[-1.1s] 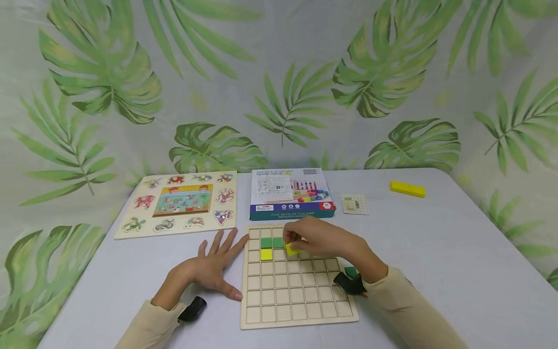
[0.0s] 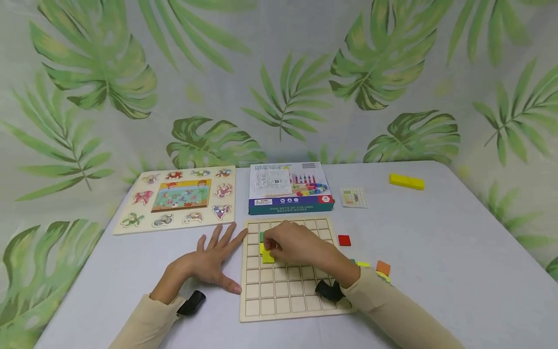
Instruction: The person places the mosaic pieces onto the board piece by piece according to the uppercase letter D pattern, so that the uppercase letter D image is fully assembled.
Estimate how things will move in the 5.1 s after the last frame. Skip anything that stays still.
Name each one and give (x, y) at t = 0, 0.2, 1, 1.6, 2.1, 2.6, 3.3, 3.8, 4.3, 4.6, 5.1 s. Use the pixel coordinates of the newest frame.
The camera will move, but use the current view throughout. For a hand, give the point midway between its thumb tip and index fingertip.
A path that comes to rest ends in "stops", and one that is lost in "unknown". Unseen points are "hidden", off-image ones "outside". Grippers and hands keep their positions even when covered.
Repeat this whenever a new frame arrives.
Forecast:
yellow square tile: (265, 249) (264, 255) (266, 261) stops
yellow square tile: (364, 265) (364, 265) (364, 265) (364, 265) (363, 266) (363, 268) (364, 268) (363, 266) (360, 262) (358, 256) (335, 250)
right hand: (273, 252) (270, 255) (274, 265) (306, 261) (349, 268) (364, 271) (364, 270) (364, 267) (362, 264) (361, 259) (339, 252)

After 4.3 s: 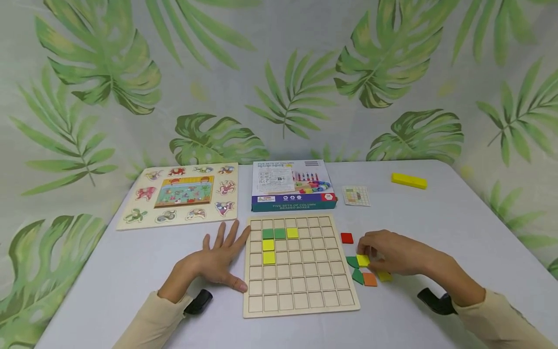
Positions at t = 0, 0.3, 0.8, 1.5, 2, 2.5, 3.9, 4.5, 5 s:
yellow square tile: (363, 260) (361, 254) (338, 247) (287, 257) (271, 269) stops
right hand: (364, 262) (363, 257) (342, 250) (291, 257) (276, 269) (275, 273) (329, 267) (383, 266) (385, 272)

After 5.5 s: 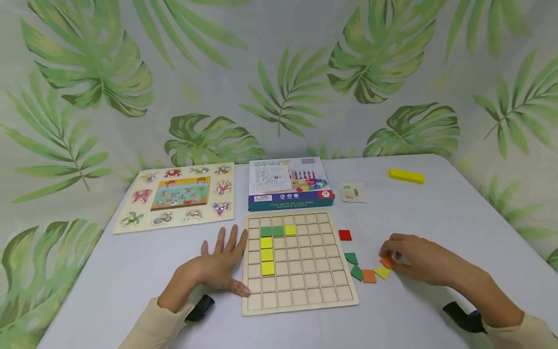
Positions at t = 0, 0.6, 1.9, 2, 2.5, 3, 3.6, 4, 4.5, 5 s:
orange square tile: (387, 262) (363, 246) (268, 285) stops
right hand: (387, 267) (364, 249) (273, 283) (273, 285) (277, 290) (277, 290) (336, 284) (356, 282) (363, 280) (362, 278)

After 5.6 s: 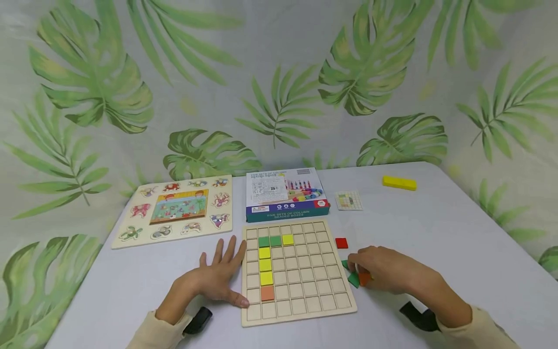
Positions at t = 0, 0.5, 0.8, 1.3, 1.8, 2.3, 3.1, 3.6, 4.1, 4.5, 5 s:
orange square tile: (364, 277) (356, 275) (344, 267) (320, 258) (300, 252) (288, 265) (282, 294) stops
right hand: (360, 281) (354, 280) (342, 271) (319, 262) (301, 258) (290, 272) (286, 299) (287, 294) (294, 289) (302, 285) (330, 272)

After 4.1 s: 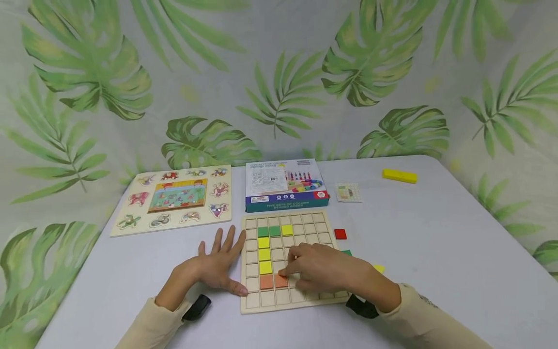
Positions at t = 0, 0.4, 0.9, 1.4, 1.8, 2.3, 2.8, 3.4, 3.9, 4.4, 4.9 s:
yellow quarter-circle tile: (379, 269) (379, 269) (379, 269) (379, 269) (379, 269) (375, 265) (368, 254) (345, 248) (329, 244) (311, 250) (297, 273)
right hand: (293, 279) (301, 276) (329, 263) (359, 263) (373, 270) (373, 270) (364, 256) (345, 252) (330, 248) (311, 256) (300, 274)

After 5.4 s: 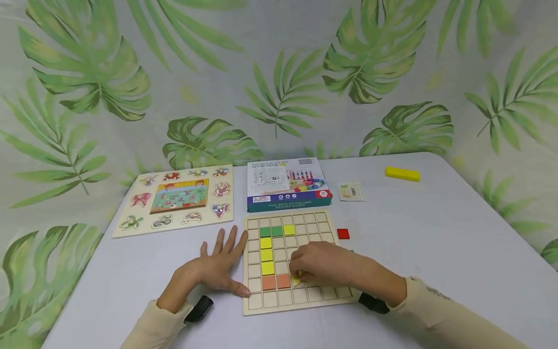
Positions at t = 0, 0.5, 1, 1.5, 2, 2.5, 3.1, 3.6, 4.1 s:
right hand: (301, 280) (302, 287) (302, 291) (300, 294) (299, 295) (301, 293) (316, 288) (351, 273) (356, 270)

